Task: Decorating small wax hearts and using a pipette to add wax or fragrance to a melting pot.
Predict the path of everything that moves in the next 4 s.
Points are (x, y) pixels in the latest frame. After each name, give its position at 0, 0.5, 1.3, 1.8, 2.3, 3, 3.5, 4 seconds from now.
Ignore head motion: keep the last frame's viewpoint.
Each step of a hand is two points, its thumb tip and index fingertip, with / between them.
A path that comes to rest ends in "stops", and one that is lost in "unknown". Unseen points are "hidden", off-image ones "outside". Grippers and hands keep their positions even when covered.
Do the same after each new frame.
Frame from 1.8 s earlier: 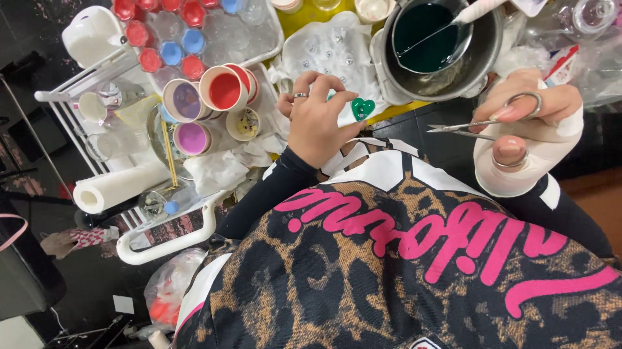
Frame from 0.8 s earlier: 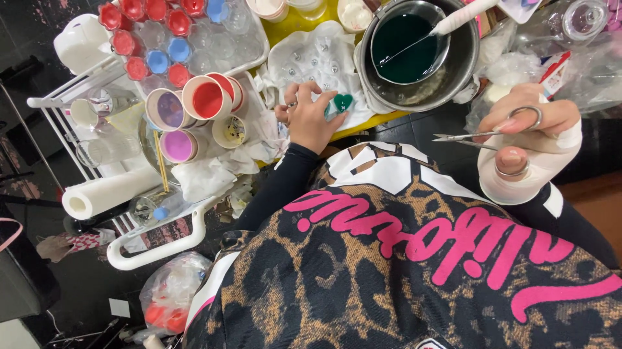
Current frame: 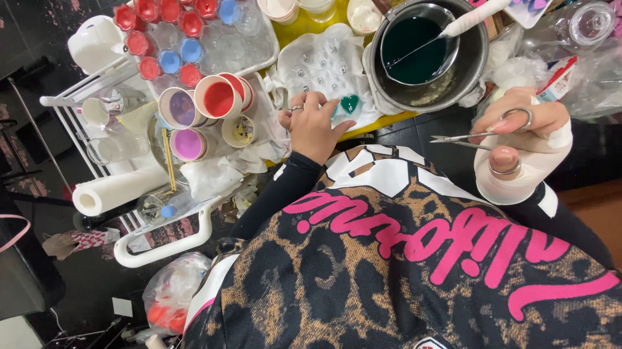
small metal scissors: (478, 141) (447, 137) (444, 139) (434, 181) (390, 177) (389, 176) (382, 178) (384, 179)
paper cup of small decorations: (238, 130) (238, 130) (268, 156) (273, 244) (298, 235) (321, 222) (333, 213) (344, 206)
left hand: (351, 126)/(339, 104) (283, 140)/(245, 136) (300, 153)/(259, 137) (374, 195)/(316, 159) (377, 181)/(323, 164) (381, 185)/(330, 168) (383, 184)/(333, 164) (388, 183)/(339, 162)
right hand: (495, 157)/(508, 124) (464, 148)/(475, 119) (472, 156)/(476, 119) (493, 230)/(474, 162) (396, 210)/(410, 170) (398, 216)/(410, 177) (391, 216)/(402, 178) (392, 215)/(401, 177)

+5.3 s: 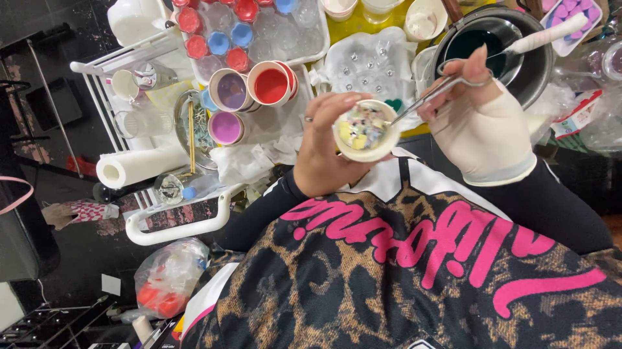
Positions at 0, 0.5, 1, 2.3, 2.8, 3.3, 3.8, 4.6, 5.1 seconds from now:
small metal scissors: (423, 102) (426, 86) (436, 81) (427, 117) (442, 119) (442, 179) (438, 192) (451, 196) (473, 143)
paper cup of small decorations: (366, 130) (264, 118) (283, 113) (286, 127) stops
left hand: (390, 151)/(352, 102) (286, 119)/(244, 111) (301, 119)/(262, 102) (393, 166)/(393, 162) (384, 151)/(384, 152) (383, 145)/(378, 149) (388, 155)/(378, 155) (391, 163)/(385, 159) (390, 160)/(392, 158)
right hand: (488, 55)/(456, 79) (466, 33)/(437, 69) (477, 33)/(449, 65) (460, 78)/(428, 103) (509, 101)/(466, 97) (447, 236)/(475, 188) (431, 245)/(465, 209) (461, 256)/(469, 210) (539, 144)/(514, 138)

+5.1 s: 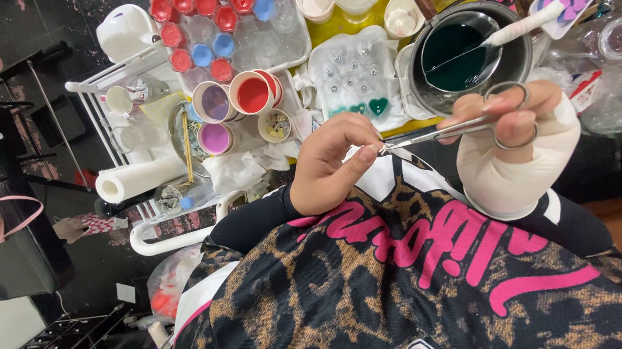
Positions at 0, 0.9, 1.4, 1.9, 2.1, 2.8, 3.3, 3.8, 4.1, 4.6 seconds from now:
dark green wax heart: (378, 106) (378, 106) (379, 100) (377, 104) (376, 111) (373, 155) (377, 182) (379, 189) (378, 188) (378, 182)
small metal scissors: (457, 128) (498, 109) (513, 117) (501, 114) (479, 109) (452, 101) (440, 130) (424, 135) (424, 136) (433, 133)
left hand: (373, 151)/(375, 149) (374, 129)/(360, 96) (375, 119)/(366, 96) (369, 120)/(364, 100) (368, 124)/(363, 105) (375, 161)/(371, 135) (377, 177)/(376, 145) (378, 188)/(383, 153) (379, 189)/(382, 154) (381, 177)/(380, 146)
right hand: (523, 124)/(500, 120) (572, 105)/(542, 107) (584, 111)/(550, 116) (566, 113)/(537, 113) (536, 100)/(519, 97) (498, 83)/(491, 82) (459, 117)/(462, 112) (431, 125)/(438, 118) (431, 125)/(440, 118) (447, 120)/(457, 110)

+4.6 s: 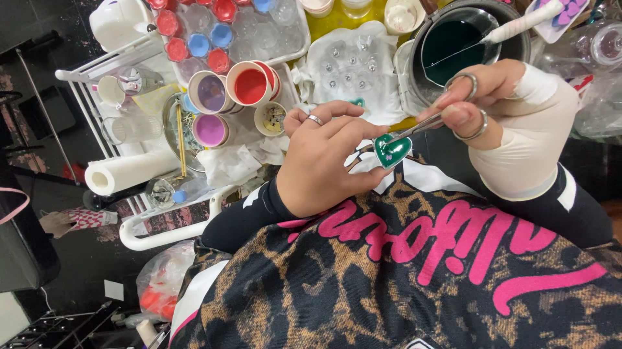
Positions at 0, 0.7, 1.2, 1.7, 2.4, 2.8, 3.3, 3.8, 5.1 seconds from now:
dark green wax heart: (392, 150) (392, 151) (393, 151) (390, 145) (369, 113) (364, 101) (354, 101) (352, 102) (364, 94)
small metal scissors: (435, 120) (430, 123) (430, 123) (486, 108) (508, 112) (514, 117) (513, 123) (507, 126) (396, 122)
left hand: (383, 166)/(383, 134) (383, 167)/(382, 135) (382, 169)/(383, 135) (382, 161)/(381, 130) (364, 130)/(362, 105) (361, 117)/(359, 96) (353, 116)/(350, 93) (350, 119)/(345, 96) (357, 113)/(355, 93)
right hand: (450, 107)/(459, 98) (445, 112)/(456, 103) (445, 119)/(459, 106) (523, 111)/(507, 100) (559, 110)/(535, 111) (566, 116)/(541, 112) (564, 126)/(541, 118) (557, 125)/(537, 120) (395, 129)/(402, 121)

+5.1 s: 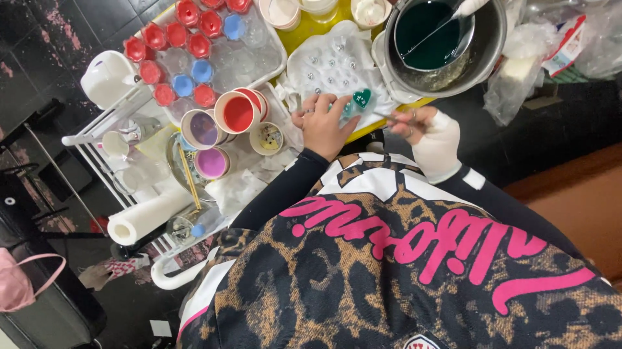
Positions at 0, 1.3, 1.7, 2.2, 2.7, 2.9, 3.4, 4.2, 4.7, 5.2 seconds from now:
small metal scissors: (397, 120) (374, 111) (375, 112) (374, 112) (375, 112) (373, 110) (371, 113) (366, 110) (366, 112) (385, 118)
right hand: (396, 128)/(402, 118) (374, 118)/(376, 111) (373, 118)/(376, 111) (371, 118)/(375, 111) (372, 118)/(377, 110) (372, 116)/(375, 111) (368, 124)/(375, 114) (362, 120)/(367, 113) (363, 120)/(367, 113) (382, 130)/(389, 120)

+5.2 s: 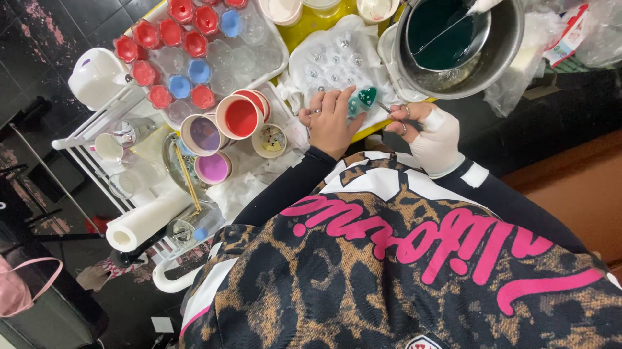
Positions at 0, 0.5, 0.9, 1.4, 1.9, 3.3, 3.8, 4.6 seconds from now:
small metal scissors: (394, 113) (412, 117) (448, 96) (420, 101) (362, 149) hidden hidden hidden
white-handled metal stirrer: (476, 7) (476, 7) (476, 7) (476, 7) (476, 7) outside outside outside
left hand: (363, 117)/(352, 89) (373, 122)/(354, 94) (350, 115)/(347, 111) (378, 127)/(382, 128) (353, 140)/(358, 139) (308, 100)/(296, 87) (314, 94)/(294, 82) (310, 90)/(287, 80)
right hand: (390, 125)/(398, 116) (408, 130)/(416, 115) (483, 86)/(465, 78) (426, 103)/(429, 103) (395, 144)/(369, 152) outside outside outside

